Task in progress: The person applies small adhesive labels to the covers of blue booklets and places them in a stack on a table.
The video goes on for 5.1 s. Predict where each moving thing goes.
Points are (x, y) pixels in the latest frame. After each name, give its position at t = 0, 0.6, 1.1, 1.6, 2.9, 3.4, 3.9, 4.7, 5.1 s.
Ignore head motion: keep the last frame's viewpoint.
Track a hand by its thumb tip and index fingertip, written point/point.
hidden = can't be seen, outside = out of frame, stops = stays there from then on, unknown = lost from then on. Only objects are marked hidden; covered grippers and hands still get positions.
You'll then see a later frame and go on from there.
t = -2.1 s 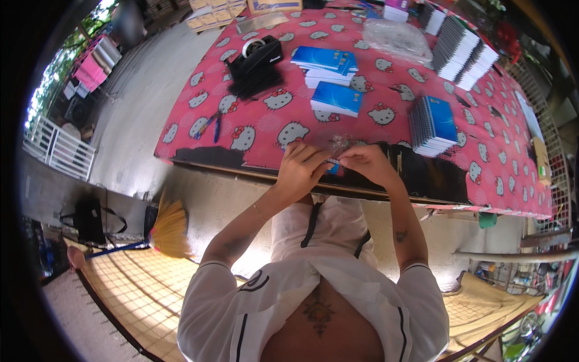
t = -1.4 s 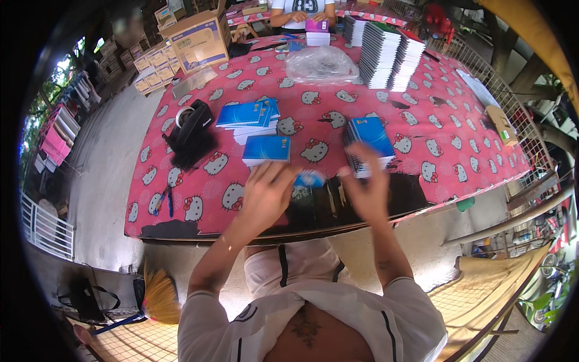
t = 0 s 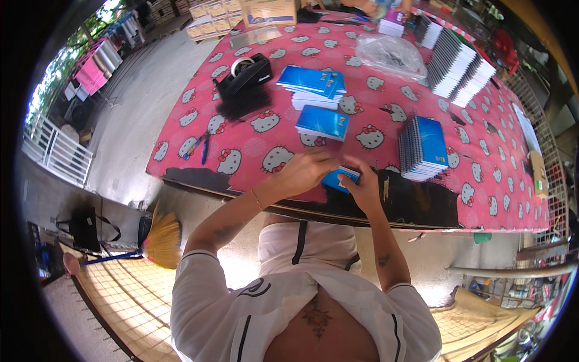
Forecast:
blue spiral notebook: (340, 178) (316, 177) (314, 183) (315, 181) (314, 186) (312, 185) (312, 185) (301, 177) (312, 182)
black spiral coil: hidden hidden (268, 182) (264, 174) hidden (292, 170) (277, 165) (254, 158) hidden
left hand: (320, 162)/(331, 153) (258, 122)/(258, 116) (278, 182)/(279, 167) (275, 178)/(277, 168) (302, 190)/(288, 163) (295, 180)/(290, 171) (305, 186)/(285, 151) (315, 197)/(300, 163) (310, 173)/(301, 170)
right hand: (344, 172)/(353, 153) (325, 182)/(323, 171) (323, 186)/(318, 175) (324, 185)/(319, 174) (323, 188)/(320, 178) (322, 187)/(317, 175) (320, 182)/(318, 170) (313, 177)/(312, 174) (318, 177)/(315, 174)

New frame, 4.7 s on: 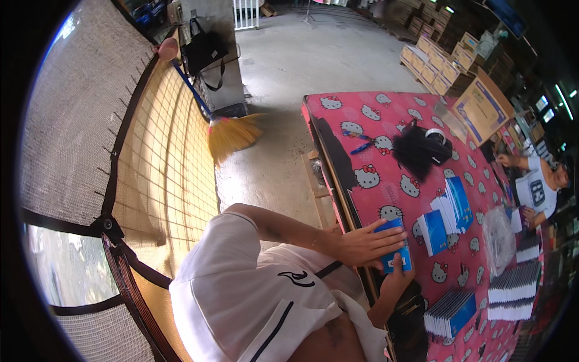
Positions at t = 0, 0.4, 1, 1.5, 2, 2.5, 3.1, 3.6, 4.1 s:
blue spiral notebook: (394, 245) (393, 255) (392, 247) (392, 241) (394, 246) (393, 264) (390, 267) (390, 268) (460, 311)
left hand: (387, 266)/(410, 240) (406, 252)/(404, 243) (396, 262)/(417, 228) (394, 281)/(419, 256) (374, 284)/(402, 266) (396, 267)/(411, 263) (397, 269)/(406, 266) (393, 268)/(405, 263) (473, 306)/(488, 302)
right hand: (399, 254)/(398, 251) (400, 257)/(399, 253) (392, 249)/(394, 242) (405, 257)/(406, 246) (395, 260)/(400, 252) (388, 261)/(394, 256) (405, 276)/(404, 271) (398, 278)/(403, 277) (458, 319)/(473, 315)

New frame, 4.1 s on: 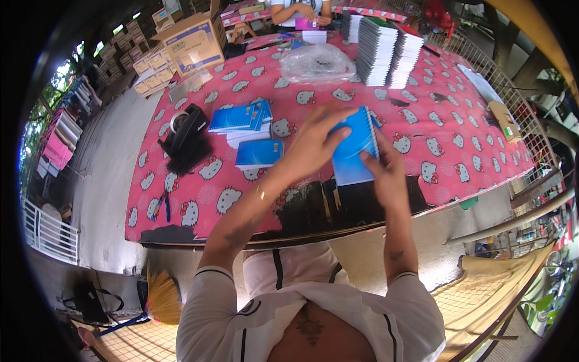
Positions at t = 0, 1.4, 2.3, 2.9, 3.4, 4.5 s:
blue spiral notebook: (355, 147) (371, 135) stops
blue spiral notebook: (259, 152) (266, 166) (277, 203) (279, 203) (280, 207) (287, 208)
black spiral coil: hidden hidden (188, 164) (230, 204) hidden (251, 200)
left hand: (350, 133)/(353, 111) (266, 182)/(267, 174) (204, 172)/(200, 158) (241, 206)/(239, 198) (262, 209)/(253, 187) (264, 203)/(260, 199)
right hand: (360, 154)/(367, 129) (287, 192)/(295, 164) (282, 206)/(279, 197) (284, 205)/(280, 196) (287, 207)/(285, 197) (291, 204)/(290, 196)

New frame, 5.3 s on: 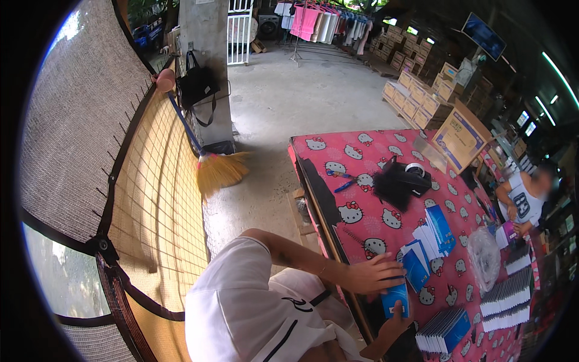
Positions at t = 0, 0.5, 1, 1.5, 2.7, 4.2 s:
left hand: (386, 293)/(405, 280) (390, 291)/(394, 286) (384, 300)/(411, 276) (369, 313)/(396, 292) (385, 308)/(400, 298) (384, 301)/(394, 297)
right hand: (400, 301)/(403, 295) (394, 300)/(398, 293) (390, 301)/(395, 292) (386, 299)/(394, 292) (378, 295)/(380, 293) (390, 310)/(393, 306)

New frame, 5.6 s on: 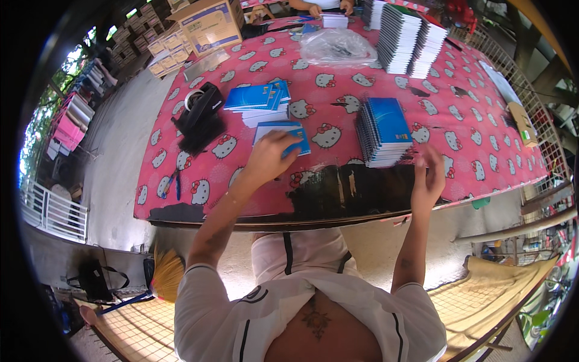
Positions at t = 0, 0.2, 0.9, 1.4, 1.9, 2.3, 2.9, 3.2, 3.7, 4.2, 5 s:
blue spiral notebook: (291, 142) (281, 134) (289, 182) (297, 180) (295, 182) (294, 182) (291, 186) (293, 188) (286, 193) (297, 191) (300, 186)
black spiral coil: (225, 197) (225, 197) (225, 197) (225, 197) (248, 180) (251, 180) (249, 182) hidden hidden hidden hidden
left hand: (295, 153)/(300, 137) (276, 157)/(280, 136) (276, 183)/(271, 160) (272, 183)/(268, 164) (261, 185)/(262, 176) (263, 182)/(263, 174) (268, 186)/(266, 178) (284, 188)/(273, 161) (276, 188)/(272, 179) (295, 199)/(276, 165) (315, 214)/(304, 179)
right hand: (413, 158)/(423, 144) (339, 172)/(338, 159) (299, 180)/(312, 151) (307, 182)/(305, 171) (306, 183)/(302, 174) (305, 184)/(302, 175) (306, 187)/(302, 178) (306, 182)/(304, 173) (302, 184)/(301, 175) (303, 186)/(302, 174) (310, 186)/(305, 176)

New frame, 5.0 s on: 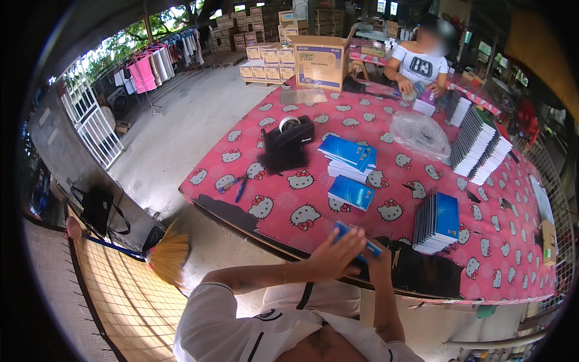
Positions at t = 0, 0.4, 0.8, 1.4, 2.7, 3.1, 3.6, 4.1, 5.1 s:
blue spiral notebook: (358, 243) (353, 240) (343, 239) (340, 237) (440, 202) (448, 214) stops
left hand: (357, 270)/(363, 238) (362, 261)/(363, 226) (356, 270)/(358, 237) (350, 263)/(355, 240) (439, 211)/(443, 196) (445, 201)/(449, 189) (444, 206)/(426, 191) (258, 225)/(244, 150) (351, 205)/(359, 197)
right hand: (363, 246)/(362, 236) (355, 246)/(355, 235) (351, 247)/(353, 234) (348, 248)/(350, 236) (458, 231)/(466, 216) (458, 210)/(464, 199) (459, 207)/(463, 199) (513, 287)/(544, 267) (380, 184)/(381, 180)

